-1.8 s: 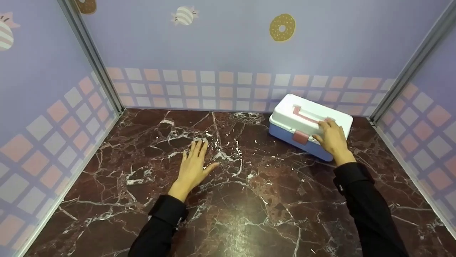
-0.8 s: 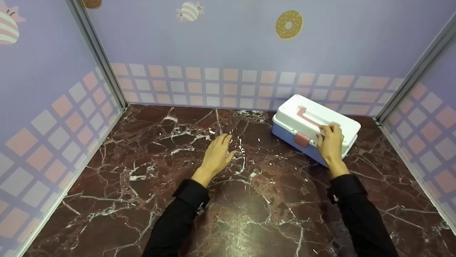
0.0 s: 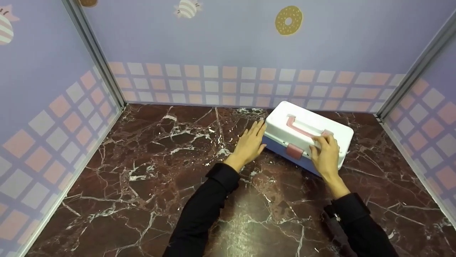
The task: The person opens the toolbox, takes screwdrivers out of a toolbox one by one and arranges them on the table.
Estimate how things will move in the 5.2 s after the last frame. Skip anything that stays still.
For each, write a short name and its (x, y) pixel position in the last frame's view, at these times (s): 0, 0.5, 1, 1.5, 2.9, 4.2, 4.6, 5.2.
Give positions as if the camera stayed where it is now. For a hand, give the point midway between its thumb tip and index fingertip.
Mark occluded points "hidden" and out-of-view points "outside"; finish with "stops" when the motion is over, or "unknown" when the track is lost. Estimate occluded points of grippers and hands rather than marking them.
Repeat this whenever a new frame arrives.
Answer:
blue toolbox with white lid and pink handle: (307, 137) (300, 144) (292, 146) (277, 148) (276, 151) (270, 168) stops
left hand: (263, 131) (272, 132) (268, 143) (263, 151) (245, 131) (252, 170) (290, 180) (294, 187)
right hand: (309, 139) (303, 147) (301, 150) (296, 149) (299, 145) (287, 141) (289, 152) (288, 159)

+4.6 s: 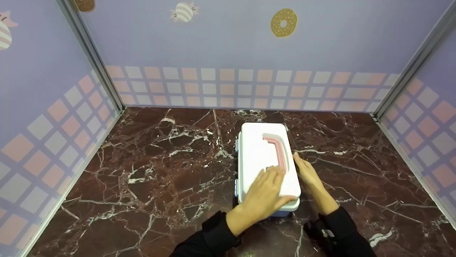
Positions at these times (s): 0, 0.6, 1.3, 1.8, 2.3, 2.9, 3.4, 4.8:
blue toolbox with white lid and pink handle: (268, 168) (268, 168) (268, 168) (268, 169) (267, 168) (265, 166) (260, 164) (247, 164)
left hand: (287, 180) (291, 186) (291, 186) (291, 184) (286, 180) (279, 174) (281, 173) (190, 163)
right hand: (287, 153) (286, 159) (293, 157) (298, 160) (289, 160) (286, 156) (270, 144) (288, 173)

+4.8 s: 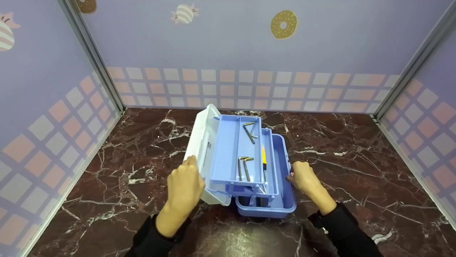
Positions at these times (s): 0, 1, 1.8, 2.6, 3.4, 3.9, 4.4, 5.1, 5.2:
blue toolbox with white lid and pink handle: (247, 164) (239, 170) stops
yellow-handled screwdriver: (264, 161) (264, 161) (264, 161) (264, 161) (264, 161) (249, 162) (249, 158) (287, 136) (299, 136)
left hand: (191, 163) (175, 185) (173, 153) (184, 150) stops
right hand: (288, 173) (287, 175) (288, 175) (287, 175) (247, 149) (244, 149) (243, 147) (281, 126) (293, 125)

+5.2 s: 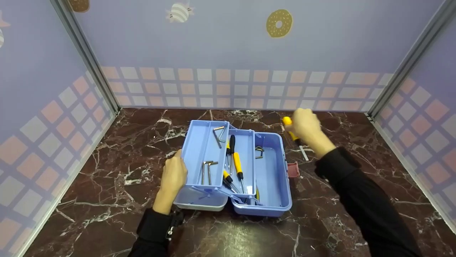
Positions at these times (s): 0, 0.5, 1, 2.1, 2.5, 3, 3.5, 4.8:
yellow-handled screwdriver: (294, 136) (340, 150) (366, 175) (372, 186) stops
right hand: (289, 124) (333, 136) (360, 162) (365, 174) (363, 174) (340, 154) (276, 146) (236, 157)

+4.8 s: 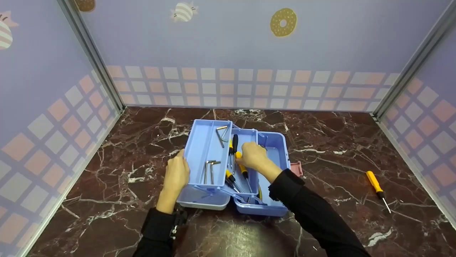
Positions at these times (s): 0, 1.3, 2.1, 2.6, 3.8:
yellow-handled screwdriver: (243, 168) (315, 138) (363, 170) (366, 182) (367, 186)
right hand: (238, 156) (312, 129) (355, 160) (361, 170) (356, 155)

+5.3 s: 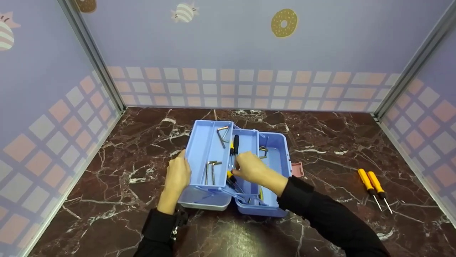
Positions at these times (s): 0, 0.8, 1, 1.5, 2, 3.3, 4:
yellow-handled screwdriver: (232, 177) (235, 176) (237, 174) (251, 162) (289, 151) (357, 176) (356, 180)
right hand: (233, 169) (233, 169) (233, 169) (251, 161) (288, 153) (357, 177) (355, 178)

